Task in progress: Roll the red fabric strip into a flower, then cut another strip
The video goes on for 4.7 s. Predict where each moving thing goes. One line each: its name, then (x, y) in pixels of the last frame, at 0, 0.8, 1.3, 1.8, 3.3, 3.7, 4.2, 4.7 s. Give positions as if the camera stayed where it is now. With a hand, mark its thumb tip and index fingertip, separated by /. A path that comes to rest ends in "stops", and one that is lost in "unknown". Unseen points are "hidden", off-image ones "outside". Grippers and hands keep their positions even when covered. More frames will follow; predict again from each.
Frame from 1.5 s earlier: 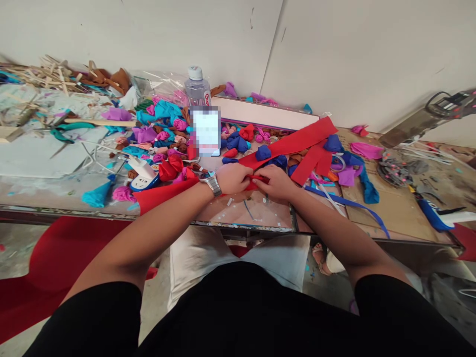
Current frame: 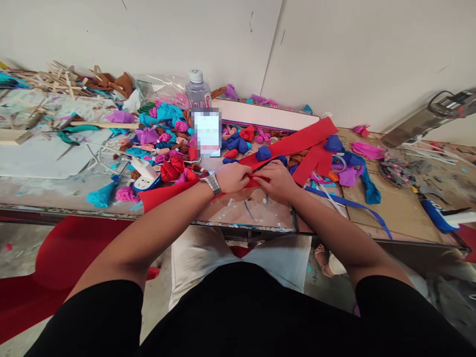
left hand: (247, 177)/(247, 179) (247, 177)/(248, 179) (247, 177)/(248, 179) (249, 177)/(249, 180) (252, 171)/(245, 176) stops

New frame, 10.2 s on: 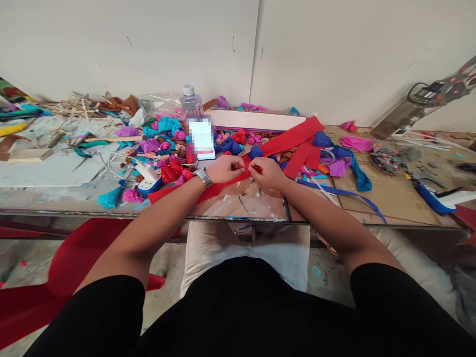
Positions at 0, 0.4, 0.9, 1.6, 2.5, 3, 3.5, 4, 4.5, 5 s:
red fabric strip: (242, 176) (241, 177) (239, 179) (235, 181) (233, 181) (234, 181) (234, 181) stops

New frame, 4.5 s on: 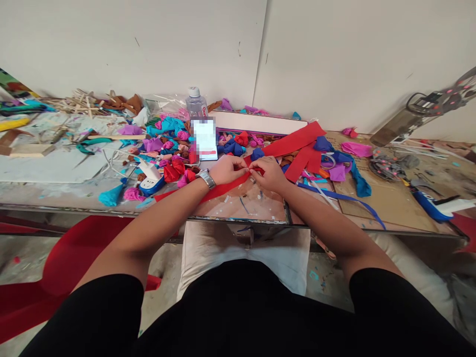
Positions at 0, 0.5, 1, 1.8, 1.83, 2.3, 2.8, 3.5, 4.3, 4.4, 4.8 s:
left hand: (248, 170)/(245, 173) (250, 172)/(247, 175) (249, 171)/(246, 174) (248, 171)/(245, 174) (248, 172)/(246, 174) (247, 174)/(248, 175) (246, 174)/(245, 174) (239, 171)/(241, 173) (241, 174)/(240, 178) (241, 174)/(239, 179) (245, 174)/(240, 178)

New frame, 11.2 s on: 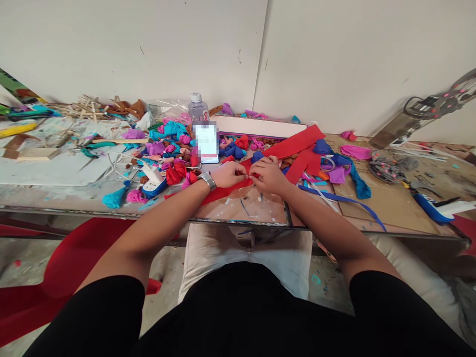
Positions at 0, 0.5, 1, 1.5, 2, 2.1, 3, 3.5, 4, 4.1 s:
red fabric strip: (239, 184) (240, 184) (240, 185) (240, 184) (243, 184) (242, 183) (245, 169) (243, 166) stops
left hand: (247, 178)/(244, 181) (249, 178)/(246, 181) (248, 181)/(246, 181) (249, 179)/(246, 181) (247, 178)/(244, 180) (247, 178)/(244, 180) (239, 172)/(242, 171) (229, 161)/(237, 158) (223, 154)/(234, 152) (222, 152)/(233, 149)
right hand: (250, 176)/(251, 178) (251, 177)/(252, 178) (250, 176)/(251, 177) (251, 175)/(251, 177) (251, 177)/(251, 178) (250, 177)/(251, 178) (260, 164)/(260, 166) (262, 164)/(262, 165) stops

